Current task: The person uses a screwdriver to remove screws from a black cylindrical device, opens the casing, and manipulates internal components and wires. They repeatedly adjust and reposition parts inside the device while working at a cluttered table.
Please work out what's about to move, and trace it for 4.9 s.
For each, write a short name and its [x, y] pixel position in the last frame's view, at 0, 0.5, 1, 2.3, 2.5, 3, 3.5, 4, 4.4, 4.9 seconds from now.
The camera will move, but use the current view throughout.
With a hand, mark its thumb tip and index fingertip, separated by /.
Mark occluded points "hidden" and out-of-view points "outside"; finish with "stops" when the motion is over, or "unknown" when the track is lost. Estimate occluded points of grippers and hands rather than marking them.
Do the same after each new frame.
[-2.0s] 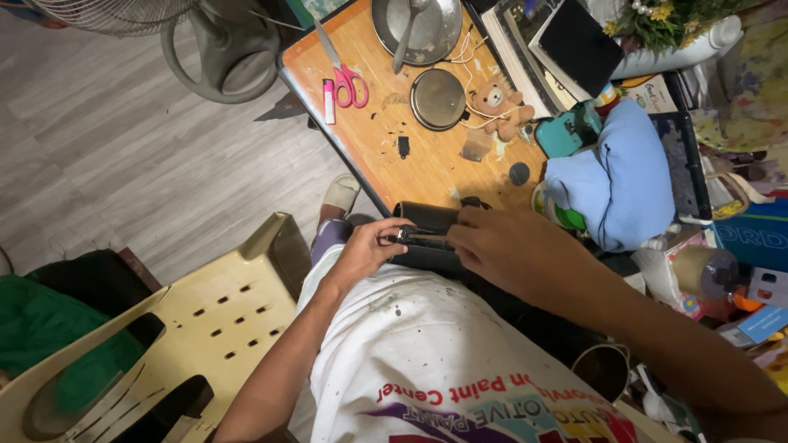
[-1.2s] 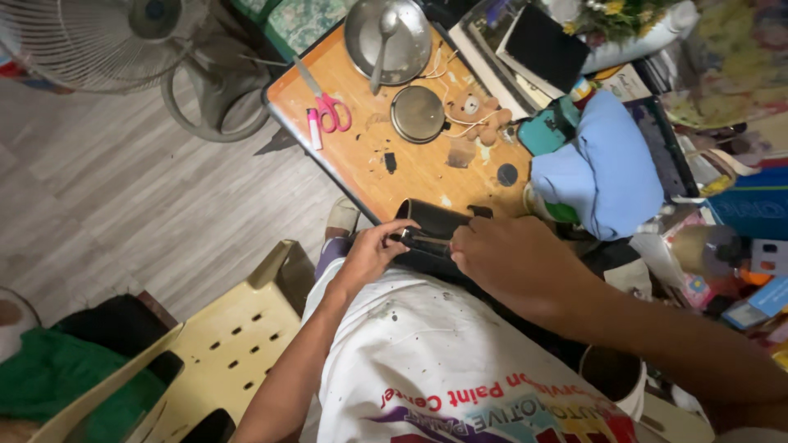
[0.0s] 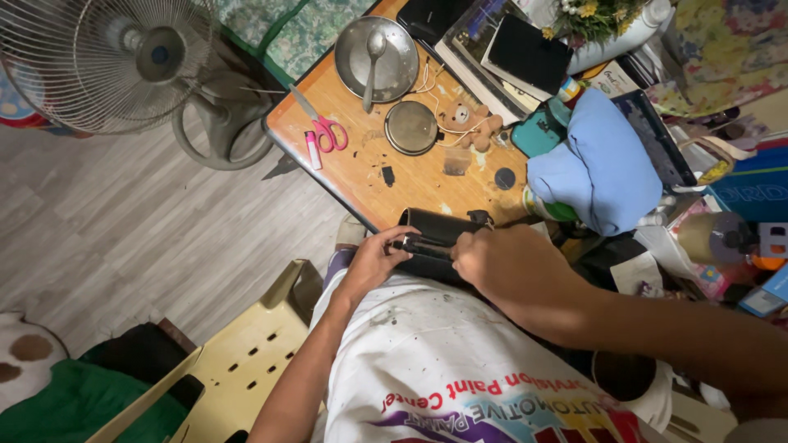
black cylindrical kettle body: [433, 242] [421, 242] [418, 246] [422, 237] [416, 242] [418, 241] [415, 243] [421, 241] [418, 244] [421, 236]
red-handled screwdriver: [438, 249] [425, 244] hidden [424, 243] hidden hidden hidden [421, 238] hidden hidden
right hand: [463, 271]/[469, 257] [434, 266]/[444, 241] [446, 269]/[437, 241] [446, 271]/[453, 249] [455, 269]/[447, 241] [453, 262]/[447, 239] [459, 252]/[450, 235] [451, 264]/[451, 245] [459, 263]/[438, 234] [461, 281]/[441, 251]

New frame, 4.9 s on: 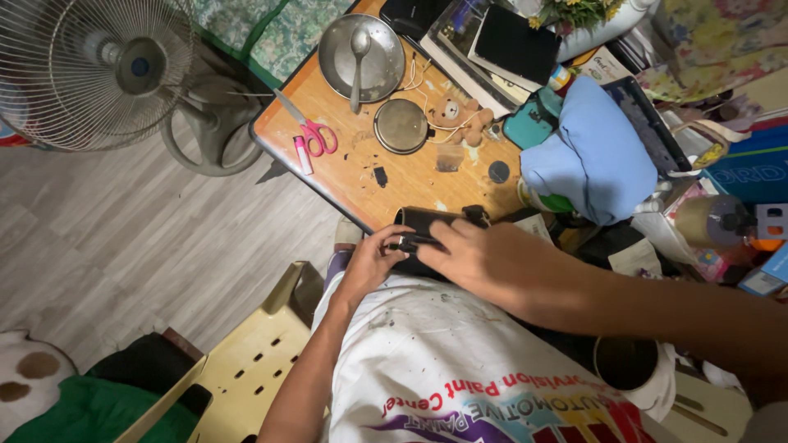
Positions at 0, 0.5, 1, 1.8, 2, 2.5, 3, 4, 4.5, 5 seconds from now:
right hand: [456, 284]/[435, 255] [459, 261]/[439, 236] [460, 254]/[440, 231] [459, 251]/[442, 234] [453, 248]/[465, 236] [449, 243]/[454, 231] [454, 245]/[442, 228] [439, 257]/[427, 229] [440, 244]/[452, 230] [453, 249]/[433, 232]

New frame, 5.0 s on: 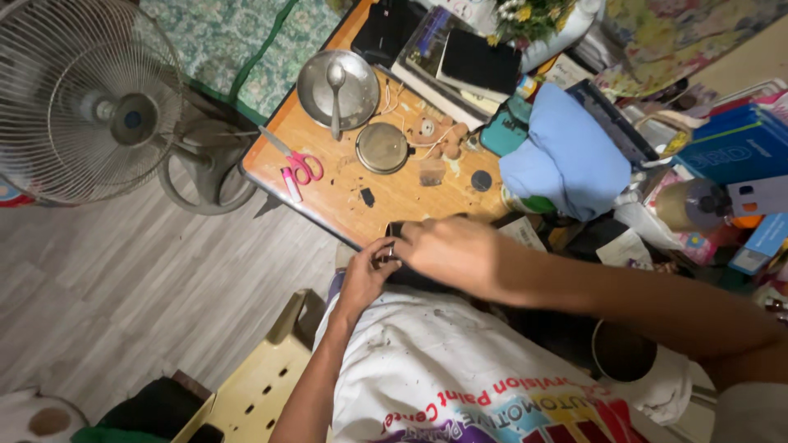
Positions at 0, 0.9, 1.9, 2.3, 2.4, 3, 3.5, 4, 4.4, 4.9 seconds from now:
black cylindrical kettle body: [401, 265] [409, 259] [410, 265] [408, 267] [404, 272] [401, 271] [395, 274] [399, 286] [455, 246] [440, 260]
red-handled screwdriver: [385, 261] [385, 251] hidden hidden hidden hidden hidden hidden hidden [623, 187]
left hand: [397, 265]/[397, 242] [398, 267]/[396, 243] [397, 262]/[395, 239] [397, 262]/[391, 238] [396, 263]/[391, 240] [391, 260]/[388, 237] [383, 261]/[382, 247] [385, 262]/[384, 252] [384, 265]/[388, 258] [392, 271]/[395, 250]
right hand: [436, 262]/[416, 247] [431, 260]/[420, 242] [435, 259]/[418, 243] [438, 260]/[402, 236] [434, 260]/[399, 241] [415, 244]/[414, 235] [412, 247]/[417, 242] [405, 257]/[410, 249] [402, 274]/[405, 269] [564, 220]/[561, 217]

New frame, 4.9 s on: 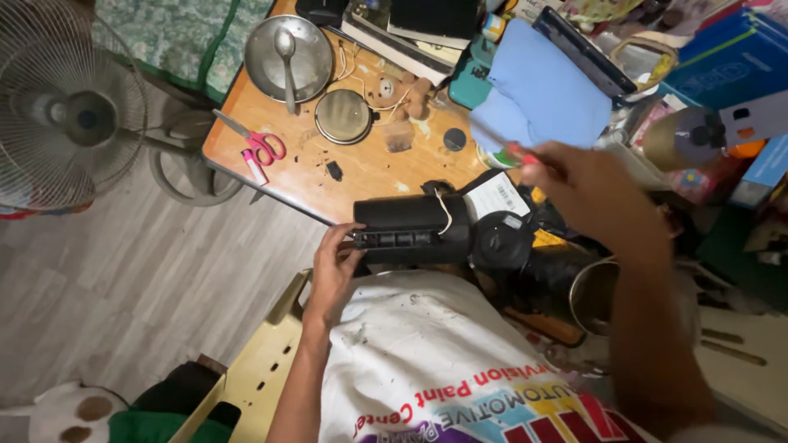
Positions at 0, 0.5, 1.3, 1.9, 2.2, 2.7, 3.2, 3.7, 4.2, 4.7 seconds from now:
black cylindrical kettle body: [410, 230] [408, 230] [401, 230] [385, 239] [386, 233] [402, 228] [401, 229] [398, 227] stops
red-handled screwdriver: [515, 150] [482, 185] [427, 164] [384, 207] stops
left hand: [361, 248]/[361, 226] [358, 252]/[359, 232] [363, 258]/[361, 232] [375, 267]/[366, 236] [374, 263]/[363, 230] [368, 260]/[365, 243] [365, 260]/[362, 246] [362, 255]/[361, 238] [360, 254]/[360, 241] [366, 255]/[367, 243]
right hand: [522, 174]/[522, 170] [499, 211]/[501, 192] [439, 185]/[452, 191] [401, 231]/[396, 212] [384, 253]/[380, 235] [404, 260]/[401, 239] [403, 257]/[404, 242] [402, 250]/[404, 238] [404, 245]/[401, 239] [390, 259]/[385, 236]

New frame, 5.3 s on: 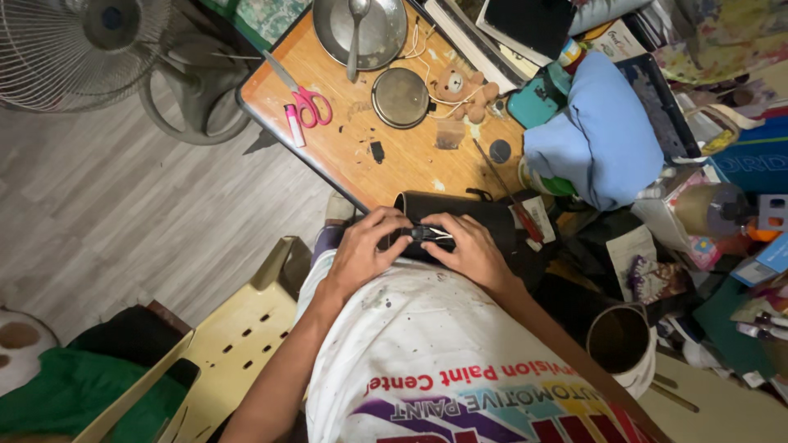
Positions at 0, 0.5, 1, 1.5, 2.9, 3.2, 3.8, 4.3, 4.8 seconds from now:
black cylindrical kettle body: [443, 217] [443, 217] [440, 216] [410, 204] [398, 208] [388, 213] stops
left hand: [408, 240]/[409, 225] [413, 238]/[412, 227] [418, 245]/[421, 223] [423, 237]/[438, 217] [407, 232]/[405, 221] [398, 241]/[392, 217] [404, 247]/[396, 232] stops
right hand: [427, 248]/[429, 222] [424, 249]/[429, 224] [430, 246]/[434, 221] [443, 238]/[444, 209] [465, 181]/[463, 180] [432, 228]/[428, 222] [432, 229]/[427, 225] [430, 236]/[428, 227] [428, 239]/[429, 225]

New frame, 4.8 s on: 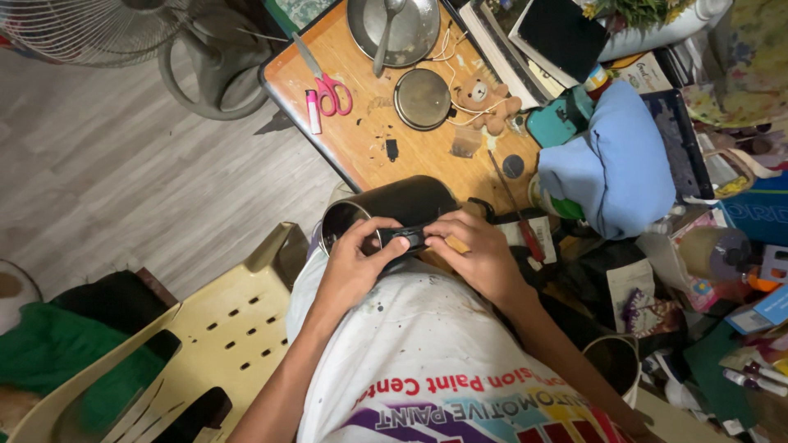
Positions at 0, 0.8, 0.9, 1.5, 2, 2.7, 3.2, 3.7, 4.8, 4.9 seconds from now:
right hand: [429, 243]/[432, 229] [432, 238]/[435, 229] [429, 241]/[434, 232] [428, 245]/[433, 230] [430, 243]/[434, 229] [431, 243]/[433, 232] [432, 245]/[436, 232] [433, 246]/[432, 236] [531, 242]/[547, 229] [540, 243]/[551, 237]

